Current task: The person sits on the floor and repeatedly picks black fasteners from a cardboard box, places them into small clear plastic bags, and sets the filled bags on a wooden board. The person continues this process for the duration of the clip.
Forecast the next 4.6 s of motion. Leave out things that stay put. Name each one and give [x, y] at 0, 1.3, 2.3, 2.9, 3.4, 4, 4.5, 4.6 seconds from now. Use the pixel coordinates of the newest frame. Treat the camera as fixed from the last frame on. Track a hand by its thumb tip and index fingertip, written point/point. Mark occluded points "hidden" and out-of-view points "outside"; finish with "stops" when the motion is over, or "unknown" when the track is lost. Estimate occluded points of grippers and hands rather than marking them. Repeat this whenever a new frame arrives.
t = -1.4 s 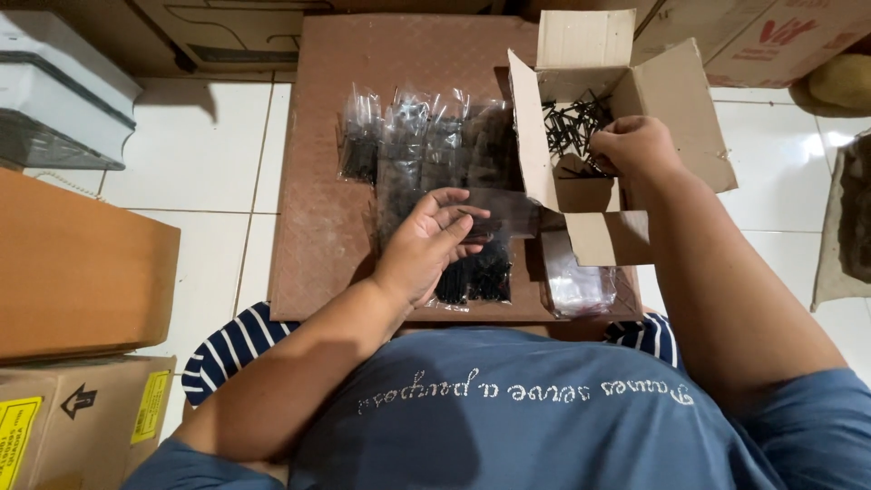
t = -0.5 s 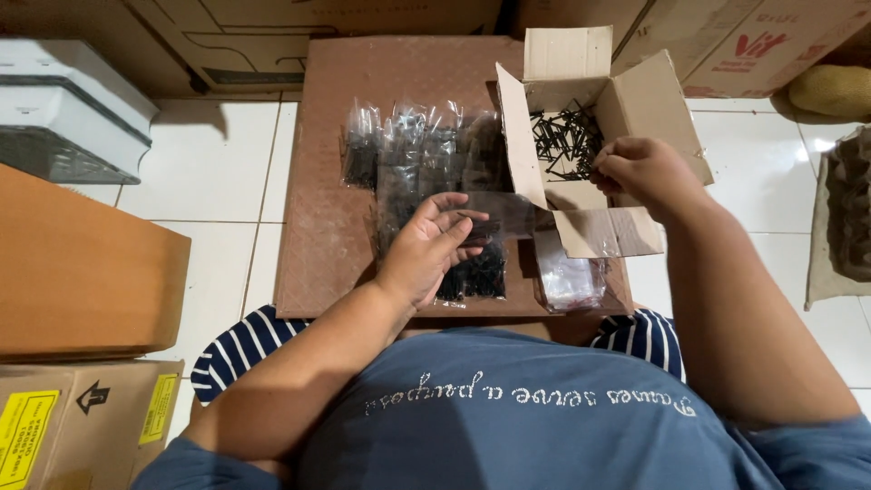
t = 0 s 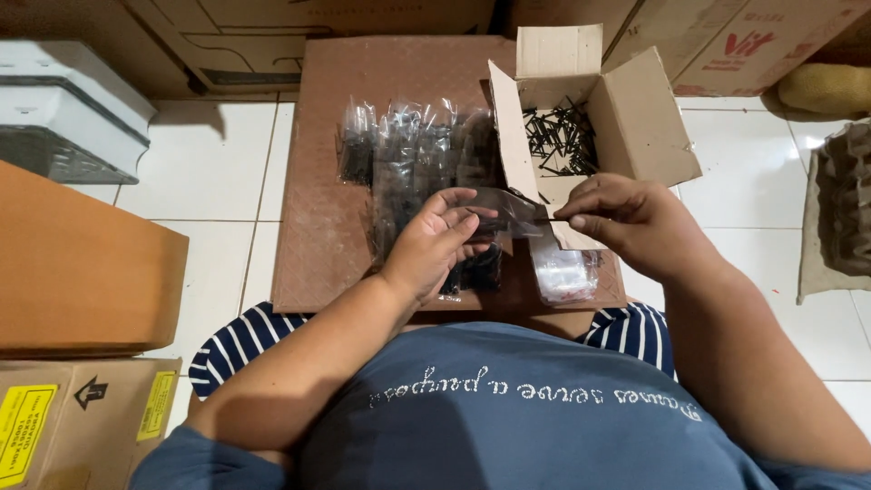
pinch of black fasteners: [550, 220] hidden [532, 215] hidden hidden hidden hidden hidden
left hand: [475, 217]/[470, 192] [476, 222]/[472, 199] [480, 225]/[474, 202] [481, 224]/[475, 200] [490, 232]/[480, 199] [463, 208]/[460, 189] stops
right hand: [567, 225]/[562, 215] [549, 201]/[557, 188] [534, 222]/[542, 204] [511, 212]/[508, 207] [515, 230]/[517, 217] [600, 136]/[606, 128] [598, 164]/[599, 168] [593, 165]/[591, 165]

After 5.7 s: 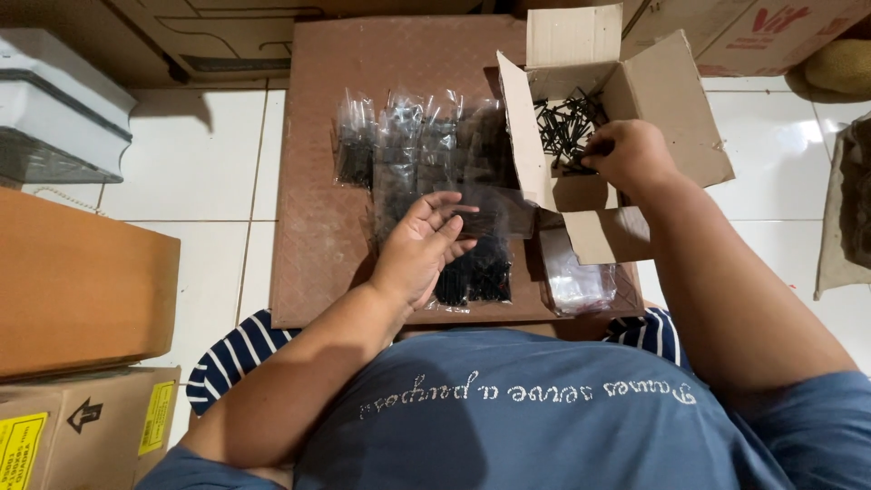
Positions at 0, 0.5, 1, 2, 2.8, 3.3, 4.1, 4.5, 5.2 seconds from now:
small clear plastic bag: [486, 212] [486, 215] [500, 223] [514, 240] [511, 237] [510, 233] [496, 218] [482, 220] [483, 220]
pinch of black fasteners: [584, 155] [581, 179] [579, 228] [565, 251] hidden hidden hidden hidden hidden
left hand: [458, 218]/[455, 197] [456, 221]/[453, 200] [469, 232]/[468, 212] [486, 248]/[484, 225] [492, 243]/[488, 219] [488, 241]/[484, 215] [464, 227]/[459, 203] [453, 226]/[449, 204] [453, 226]/[450, 206]
right hand: [590, 161]/[591, 152] [596, 185]/[586, 176] [596, 240]/[597, 229] [575, 244]/[570, 239] [560, 238]/[575, 221] [561, 236]/[568, 223] [589, 161]/[586, 147] [592, 168]/[586, 158] [567, 162]/[578, 162]

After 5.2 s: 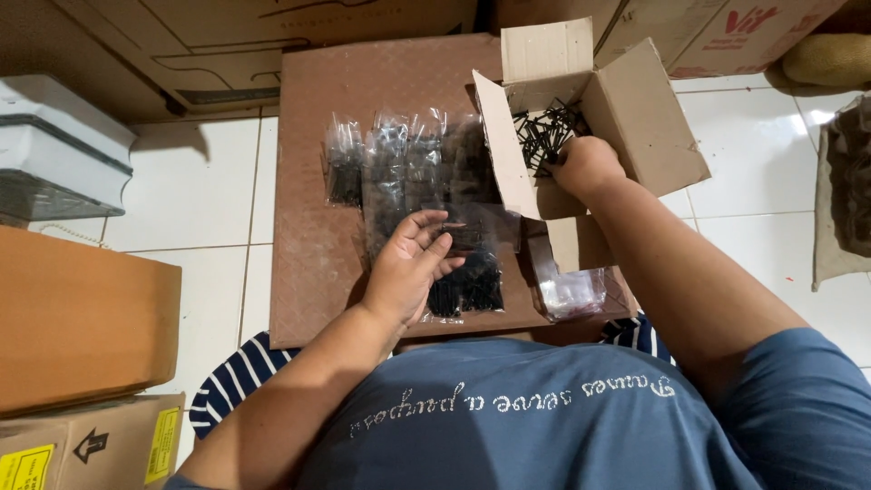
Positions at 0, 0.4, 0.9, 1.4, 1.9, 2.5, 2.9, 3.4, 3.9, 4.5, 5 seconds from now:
small clear plastic bag: [472, 230] [472, 230] [472, 233] [472, 233] [477, 231] [489, 242] [497, 247] [499, 256] [498, 260] [496, 249] [503, 260]
pinch of black fasteners: hidden hidden hidden [563, 142] [580, 174] [552, 238] [555, 251] [531, 262] hidden hidden hidden
left hand: [444, 237]/[440, 218] [443, 236]/[439, 217] [445, 239]/[440, 218] [444, 237]/[440, 217] [447, 237]/[442, 216] [458, 247]/[453, 225] [461, 251]/[458, 228] [476, 261]/[473, 236] [481, 265]/[475, 239] [471, 257]/[470, 234] [480, 265]/[478, 239]
right hand: [554, 169]/[565, 168] [553, 162]/[550, 150] [549, 170]/[542, 163] [565, 144]/[570, 138] [584, 184]/[587, 167] [566, 251]/[563, 231] [578, 261]/[573, 241] [545, 265]/[543, 248] [528, 256]/[531, 247] [538, 257]/[550, 242] [533, 277]/[532, 264]

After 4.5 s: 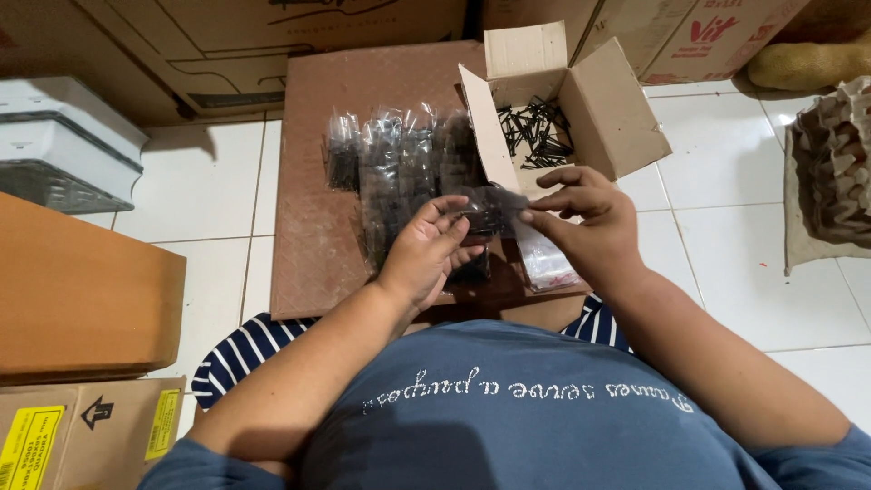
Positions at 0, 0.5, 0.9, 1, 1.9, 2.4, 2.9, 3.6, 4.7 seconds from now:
small clear plastic bag: [485, 211] [491, 222] [494, 225] [495, 226] [491, 222] [487, 216] [468, 208] [464, 210] [461, 206]
left hand: [463, 220]/[462, 202] [471, 227]/[469, 206] [474, 229]/[472, 209] [474, 231]/[472, 210] [476, 229]/[477, 207] [470, 226]/[473, 203] [441, 216]/[443, 198] [438, 215]/[439, 198] [434, 214]/[435, 197]
right hand: [521, 215]/[531, 200] [518, 235]/[517, 223] [520, 243]/[526, 232] [518, 250]/[522, 241] [518, 227]/[525, 218] [521, 221]/[517, 208] [532, 162]/[529, 155] [516, 166]/[522, 160] [552, 165]/[554, 154]

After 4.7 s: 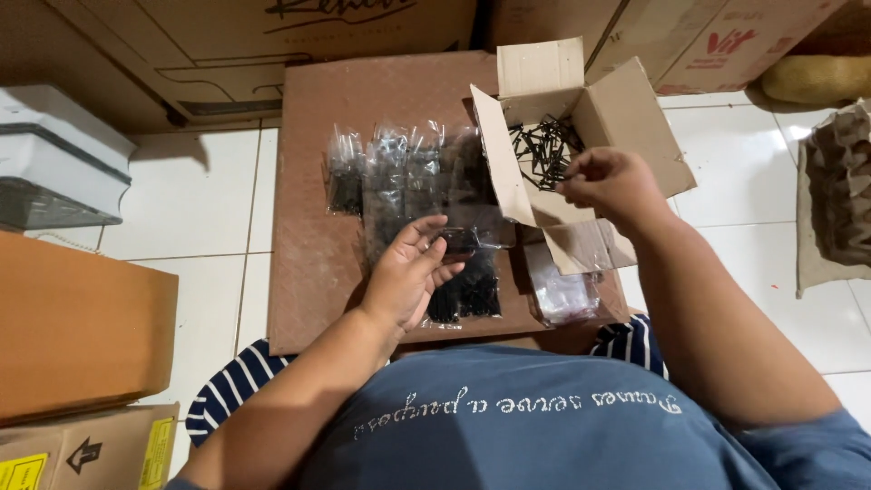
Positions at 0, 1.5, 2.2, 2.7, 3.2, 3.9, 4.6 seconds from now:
small clear plastic bag: [470, 231] [498, 250] [501, 248] [477, 239] [468, 241] stops
pinch of black fasteners: [557, 182] [527, 249] hidden hidden hidden hidden hidden
left hand: [441, 241]/[442, 221] [484, 262]/[481, 231] [487, 257]/[484, 225] [455, 241]/[455, 224] [448, 239]/[447, 224] [451, 244]/[448, 226] [453, 248]/[452, 231]
right hand: [566, 188]/[568, 177] [531, 249]/[543, 238] [522, 256]/[534, 242] [588, 162]/[586, 147] [572, 172]/[571, 171] [574, 173]/[564, 170] [579, 168]/[580, 164]

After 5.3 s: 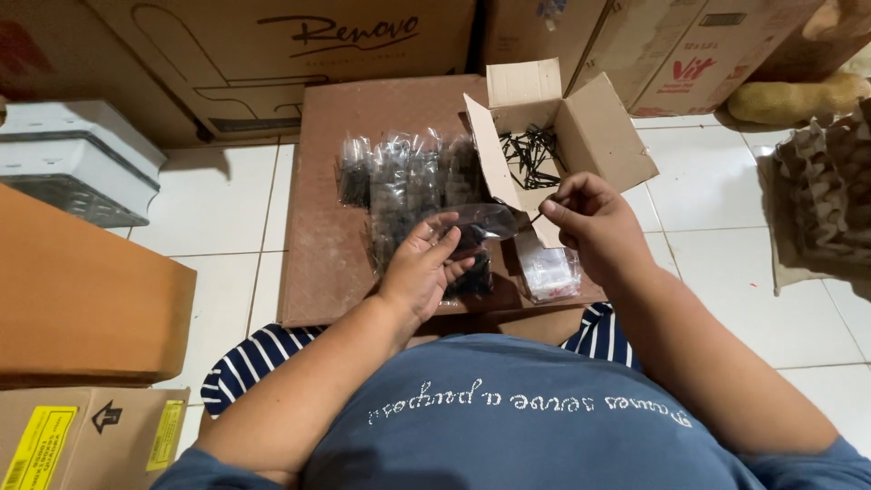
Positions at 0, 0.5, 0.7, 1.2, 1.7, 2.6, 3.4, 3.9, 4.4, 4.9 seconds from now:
small clear plastic bag: [476, 226] [478, 220] [485, 225] [477, 225] [485, 233] [489, 225] [491, 235] [501, 242] [492, 235] [480, 234]
pinch of black fasteners: [542, 212] [534, 200] [511, 207] hidden hidden hidden hidden hidden hidden hidden
left hand: [455, 231]/[454, 219] [453, 227]/[454, 216] [463, 229]/[463, 217] [461, 228]/[458, 213] [473, 237]/[470, 221] [470, 231]/[467, 214] [481, 250]/[480, 227] [497, 265]/[497, 247] [489, 255]/[481, 237] [486, 251]/[479, 230]
right hand: [545, 206]/[559, 195] [541, 194]/[559, 199] [524, 201]/[543, 210] [493, 226]/[506, 209] [499, 226]/[506, 213] [523, 207]/[537, 188] [511, 219]/[510, 214] [511, 243]/[506, 231] [494, 273]/[500, 240] [497, 257]/[495, 250]

